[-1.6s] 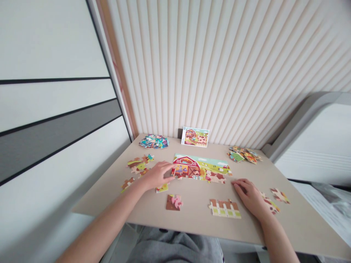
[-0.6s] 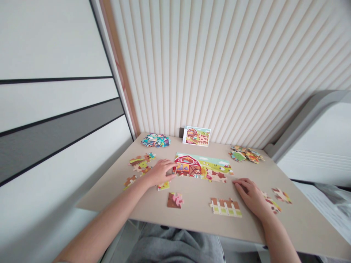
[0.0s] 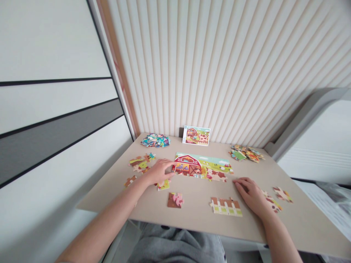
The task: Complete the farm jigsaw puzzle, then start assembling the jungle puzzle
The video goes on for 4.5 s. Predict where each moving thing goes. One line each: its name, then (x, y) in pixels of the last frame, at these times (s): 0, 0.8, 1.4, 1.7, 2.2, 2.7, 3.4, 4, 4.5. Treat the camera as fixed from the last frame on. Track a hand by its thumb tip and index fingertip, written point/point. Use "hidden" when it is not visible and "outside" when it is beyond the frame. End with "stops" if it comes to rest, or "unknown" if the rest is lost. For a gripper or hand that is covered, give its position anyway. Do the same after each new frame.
left hand: (174, 173)/(179, 164) (175, 171)/(179, 162) (174, 172)/(179, 164) (170, 167)/(174, 163) (161, 190)/(166, 185) (161, 192)/(168, 185) (155, 191)/(159, 186) (159, 200)/(167, 194) (131, 206)/(126, 195)

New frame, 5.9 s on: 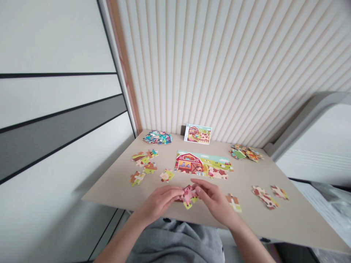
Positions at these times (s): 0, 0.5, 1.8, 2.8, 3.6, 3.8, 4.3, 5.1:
pink pig and grass puzzle piece: (189, 196) (194, 190) (194, 195) (192, 197) stops
left hand: (175, 198)/(185, 194) (174, 195)/(178, 190) (176, 200)/(178, 193) (176, 199)/(179, 192) (176, 200)/(179, 192) (176, 200)/(179, 193) (176, 201)/(179, 194) (165, 183)/(168, 180)
right hand: (198, 189)/(191, 182) (197, 186)/(196, 182) (195, 198)/(191, 188) (196, 203)/(197, 196) (191, 201)/(187, 192) (190, 200)/(186, 191) (188, 201)/(185, 192) (231, 187)/(229, 183)

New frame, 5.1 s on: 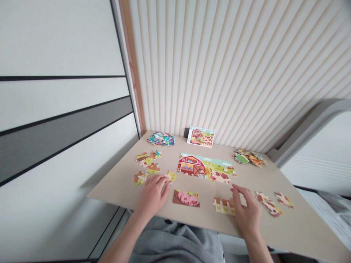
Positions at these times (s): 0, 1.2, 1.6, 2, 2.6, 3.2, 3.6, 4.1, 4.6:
green and cream puzzle piece: (171, 176) (171, 176) (171, 176) (169, 177) (168, 177) (167, 179) (171, 182) stops
cow-spotted puzzle piece: (284, 199) (284, 199) (284, 199) (284, 199) (285, 199) (286, 196) (277, 198) stops
left hand: (167, 184)/(170, 181) (166, 184)/(167, 181) (171, 182)/(167, 175) (169, 182)/(165, 175) (162, 177)/(166, 168) (162, 178)/(166, 171) (164, 180)/(170, 175) (133, 169)/(136, 163) (158, 186)/(160, 175)
right hand: (234, 191)/(231, 187) (229, 194)/(226, 190) (228, 194)/(224, 189) (240, 199)/(235, 194) (282, 199)/(289, 198) (288, 192)/(288, 191) (278, 196)/(277, 194) (280, 199)/(277, 195) (280, 198)/(277, 195)

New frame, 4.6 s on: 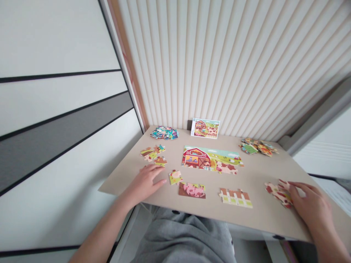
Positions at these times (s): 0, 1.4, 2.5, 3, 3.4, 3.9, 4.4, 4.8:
pink pig and grass puzzle piece: (199, 191) (199, 191) (199, 191) (198, 191) (195, 185) (194, 185) (196, 185) (198, 184)
pig in mud corner puzzle piece: (185, 189) (185, 189) (185, 189) (186, 188) (185, 183) stops
green and cream puzzle piece: (175, 177) (187, 177) (187, 177) (186, 177) (186, 172) stops
left hand: (163, 179)/(165, 169) (183, 191)/(192, 185) (182, 195)/(187, 179) (183, 194)/(187, 171) (182, 187)/(186, 169) (182, 187)/(186, 172) (182, 187)/(186, 168) (182, 187)/(186, 168)
right hand: (292, 188)/(289, 185) (291, 188)/(290, 186) (288, 186)/(285, 179) (200, 195)/(195, 186) (198, 189)/(192, 184) (194, 188)/(190, 179) (189, 185)/(186, 172) (236, 205)/(232, 193)

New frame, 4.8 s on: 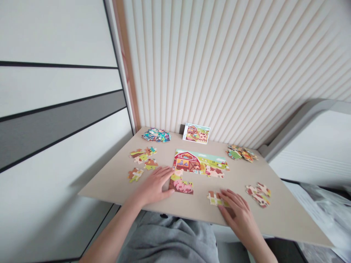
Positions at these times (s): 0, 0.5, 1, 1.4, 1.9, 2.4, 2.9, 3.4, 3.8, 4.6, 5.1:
white fence puzzle section: (220, 199) (216, 192) stops
left hand: (172, 190)/(177, 172) (172, 190)/(177, 172) (171, 189)/(176, 172) (171, 189)/(177, 173) (171, 189)/(177, 173) (171, 189)/(178, 179) (171, 189)/(177, 181) stops
right hand: (222, 206)/(218, 196) (219, 197)/(215, 188) (220, 199)/(216, 191) (220, 199)/(216, 190) (220, 201)/(215, 192) (211, 212)/(203, 200) (211, 213)/(203, 203) (241, 191)/(237, 185) (261, 190)/(265, 186) (258, 190)/(261, 186) (257, 191)/(259, 189)

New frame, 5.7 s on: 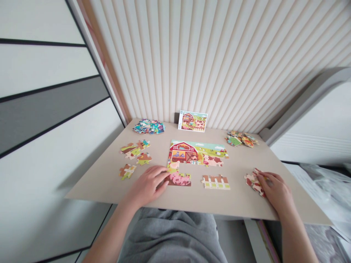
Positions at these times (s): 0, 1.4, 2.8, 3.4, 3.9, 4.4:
white fence puzzle section: (216, 182) (203, 181) (225, 183) stops
left hand: (166, 181)/(172, 174) (165, 180)/(172, 174) (165, 182)/(171, 172) (165, 183)/(172, 171) (139, 178)/(138, 166) (130, 179)/(129, 163)
right hand: (259, 177)/(259, 175) (200, 186)/(195, 175) (231, 190)/(227, 180) (234, 191)/(230, 178) stops

